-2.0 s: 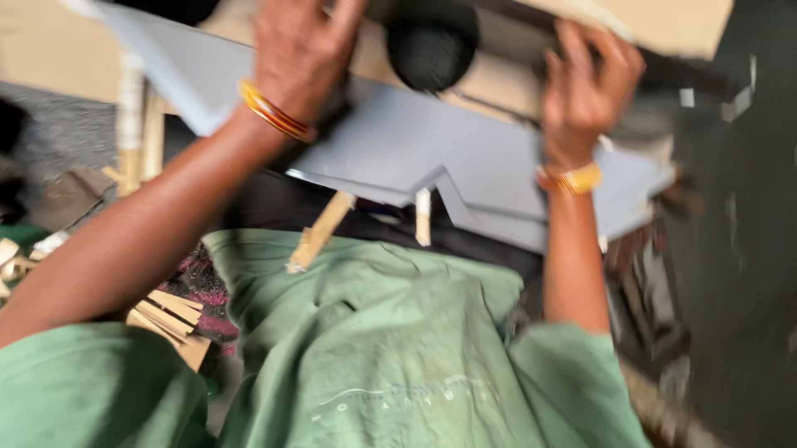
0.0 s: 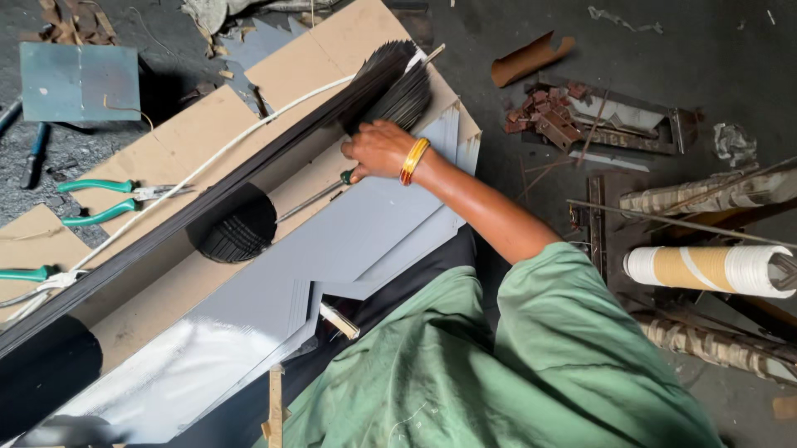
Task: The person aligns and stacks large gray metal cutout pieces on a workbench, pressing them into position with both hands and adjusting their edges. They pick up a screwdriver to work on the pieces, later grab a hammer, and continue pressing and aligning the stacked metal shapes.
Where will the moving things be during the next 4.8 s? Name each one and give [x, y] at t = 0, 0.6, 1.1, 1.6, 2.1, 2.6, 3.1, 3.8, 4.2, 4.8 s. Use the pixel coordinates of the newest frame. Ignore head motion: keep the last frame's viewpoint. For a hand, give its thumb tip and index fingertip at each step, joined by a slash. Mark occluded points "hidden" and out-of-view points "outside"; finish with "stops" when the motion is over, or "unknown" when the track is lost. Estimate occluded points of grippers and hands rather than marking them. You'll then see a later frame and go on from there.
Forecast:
green-handled screwdriver: [331, 188] [348, 154] [57, 255] outside outside outside outside outside outside outside
left hand: [28, 338]/[6, 328] outside outside outside outside outside outside outside outside outside
right hand: [355, 178]/[362, 156] [362, 157]/[360, 133] outside/[38, 264] outside outside outside outside outside outside outside

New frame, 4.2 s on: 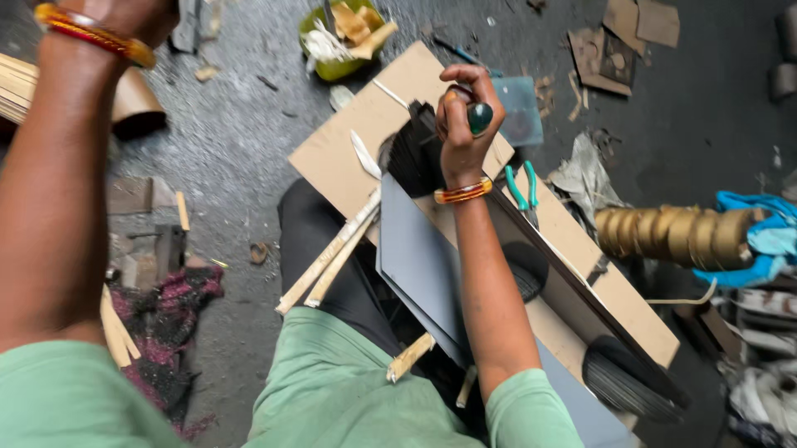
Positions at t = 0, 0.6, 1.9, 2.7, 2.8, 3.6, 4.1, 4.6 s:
green-handled screwdriver: [477, 118] [476, 142] [719, 387] [727, 441] [730, 437] [664, 438] [571, 370] [546, 360]
notched gray metal sheet: [442, 299] [442, 299] [442, 299] [442, 299] [442, 299] [442, 299] [442, 299] [432, 314]
left hand: [248, 33]/[265, 26] [381, 110]/[381, 113] [719, 425]/[768, 414] outside outside outside [609, 408]/[614, 382] outside/[599, 413]
right hand: [453, 97]/[448, 83] [469, 114]/[465, 108] outside/[684, 447] [651, 436]/[663, 421] [653, 433]/[650, 418] [656, 434]/[655, 422] outside outside

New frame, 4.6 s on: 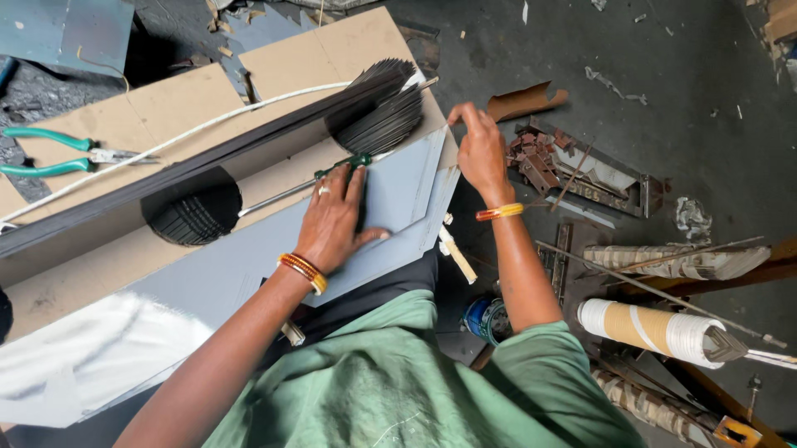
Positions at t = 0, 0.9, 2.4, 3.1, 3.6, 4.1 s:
notched gray metal sheet: [243, 268] [286, 226] [210, 182] [252, 152] [265, 157] [261, 146]
left hand: [387, 234]/[358, 164] [245, 218]/[238, 190] [60, 225]/[43, 235] [90, 218]/[80, 214] [90, 222]/[98, 222] unknown
right hand: [474, 136]/[457, 118] [423, 191]/[423, 167] [283, 139]/[285, 130] [281, 139]/[276, 130] [286, 135]/[272, 128] [289, 123]/[267, 117]

